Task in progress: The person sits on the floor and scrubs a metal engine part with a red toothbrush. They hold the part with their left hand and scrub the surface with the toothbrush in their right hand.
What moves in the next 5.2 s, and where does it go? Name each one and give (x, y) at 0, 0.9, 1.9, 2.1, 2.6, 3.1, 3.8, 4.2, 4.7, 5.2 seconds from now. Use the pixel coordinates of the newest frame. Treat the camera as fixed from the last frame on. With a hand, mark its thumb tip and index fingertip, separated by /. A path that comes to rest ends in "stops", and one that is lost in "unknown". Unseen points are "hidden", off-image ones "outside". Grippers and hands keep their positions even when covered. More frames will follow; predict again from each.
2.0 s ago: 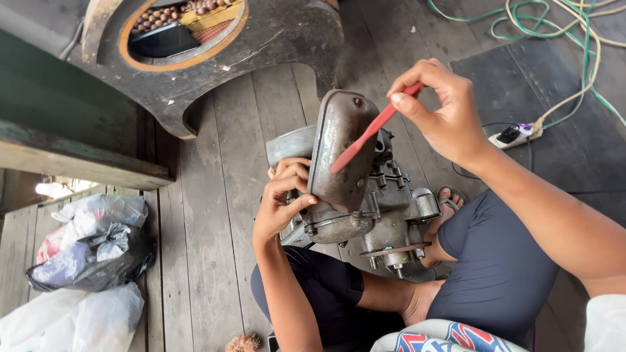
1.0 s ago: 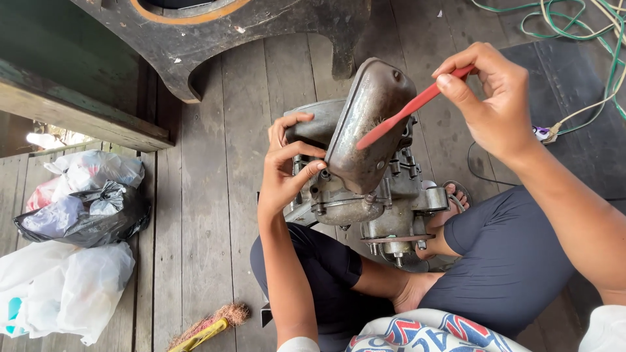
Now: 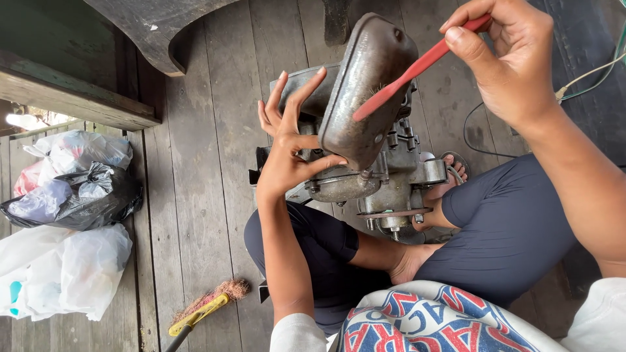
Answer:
red toothbrush: (419, 66) (421, 75) (394, 103) (427, 58) (437, 47) (439, 45) (395, 115) (389, 120) (393, 111) (412, 79)
left hand: (354, 169)/(341, 153) (360, 173)/(338, 149) (342, 157)/(299, 71) (345, 160)/(306, 78) (344, 159)/(311, 89) stops
right hand: (447, 36)/(448, 28) (449, 41)/(449, 34) (410, 76)/(419, 66) (448, 26)/(457, 19) (460, 13)/(469, 8) (462, 13)/(467, 2) (407, 87)/(404, 80) (398, 94)/(396, 86) (401, 89)/(403, 79) (431, 45)/(436, 39)

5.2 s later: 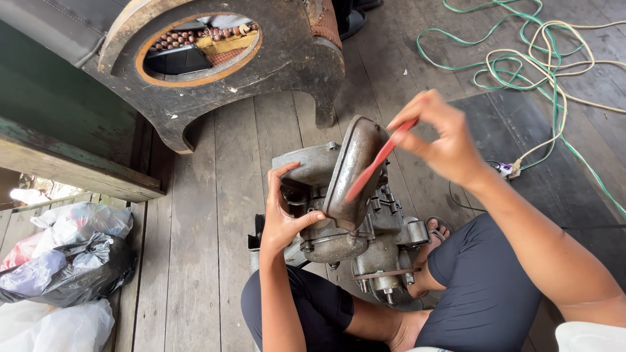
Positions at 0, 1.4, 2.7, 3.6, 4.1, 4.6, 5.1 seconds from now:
red toothbrush: (380, 157) (377, 151) (375, 145) (380, 142) (374, 155) (364, 171) (367, 164)
right hand: (390, 134)/(394, 129) (391, 128)/(392, 126) (391, 127)/(394, 123) (398, 122)/(400, 120) (388, 136)/(393, 130) (376, 154)/(379, 147) (381, 146)/(384, 140)

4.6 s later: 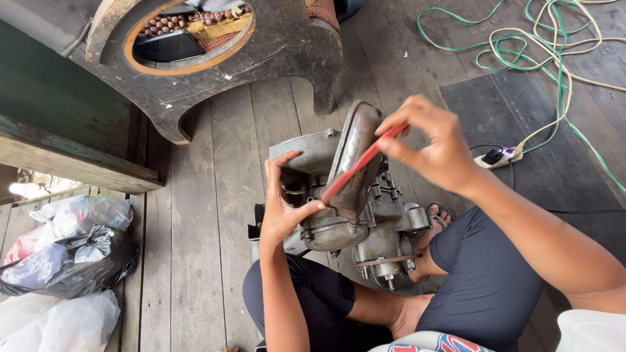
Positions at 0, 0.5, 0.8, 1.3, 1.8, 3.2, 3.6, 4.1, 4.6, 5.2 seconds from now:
red toothbrush: (365, 159) (369, 152) (367, 152) (376, 142) (387, 130) (376, 143) (382, 130) (369, 152) (364, 174) (371, 163)
right hand: (378, 141)/(381, 134) (383, 132)/(386, 126) (381, 132)/(384, 127) (392, 121)/(396, 114) (407, 115)/(409, 104) (393, 126)/(396, 119) (400, 113)/(403, 106) (382, 128)/(387, 126) (369, 155)/(376, 148) (385, 144)/(388, 134)

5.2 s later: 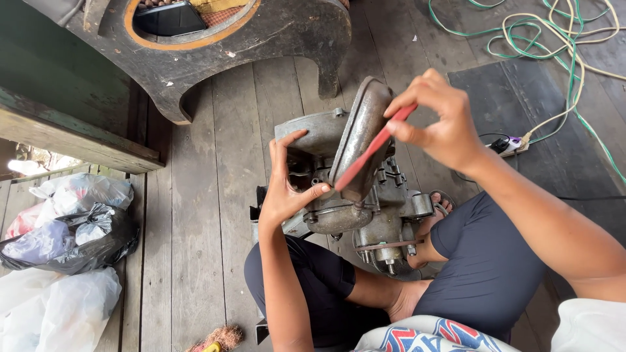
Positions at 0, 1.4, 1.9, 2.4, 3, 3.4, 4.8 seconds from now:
red toothbrush: (375, 146) (415, 134) (418, 152) (417, 126) (392, 148) (397, 137) (365, 160)
metal engine with rusty muffler: (348, 177) (340, 187) (340, 187) (340, 187) (332, 176) (335, 180) (343, 180)
right hand: (389, 126)/(394, 116) (439, 110)/(448, 98) (441, 125)/(449, 117) (434, 118)/(447, 97) (406, 142)/(421, 121) (414, 128)/(423, 110) (371, 150)/(378, 140)

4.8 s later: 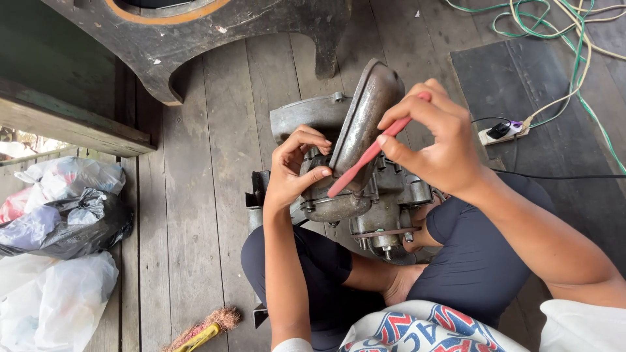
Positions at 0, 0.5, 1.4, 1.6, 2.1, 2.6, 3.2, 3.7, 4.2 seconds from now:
red toothbrush: (377, 147) (388, 130) (397, 171) (402, 167) (432, 171) (414, 167) (375, 148) (382, 155) (375, 164)
metal engine with rusty muffler: (347, 166) (349, 167) (333, 179) (333, 179) (333, 179) (333, 179) (333, 179) (333, 179) (345, 183)
left hand: (334, 173)/(327, 147) (334, 173)/(329, 146) (180, 48)/(188, 41) (161, 34)/(155, 33) (160, 32)/(148, 32) (172, 51)/(191, 53) (251, 139)/(265, 133) (292, 198)/(281, 157) (321, 221)/(314, 183)
right hand: (384, 136)/(390, 126) (396, 123)/(402, 111) (412, 158)/(410, 147) (415, 157)/(413, 145) (434, 172)/(438, 158) (425, 163)/(427, 147) (388, 147)/(397, 126) (384, 161)/(404, 129) (380, 165)/(396, 138)

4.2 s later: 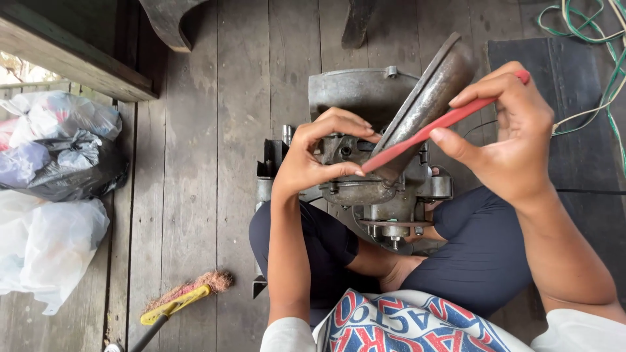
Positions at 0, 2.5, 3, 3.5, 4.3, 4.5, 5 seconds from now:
red toothbrush: (435, 127) hidden hidden (428, 138) (450, 101) (466, 104) (487, 97)
metal engine with rusty muffler: (372, 153) (363, 140) (374, 136) (385, 153) (371, 152) (369, 160) (364, 151)
left hand: (367, 182)/(367, 138) (311, 163)/(312, 151) (321, 176)/(324, 144) (327, 188)/(339, 155) (366, 179)/(372, 157) (372, 171)/(375, 164) (374, 174)/(371, 162)

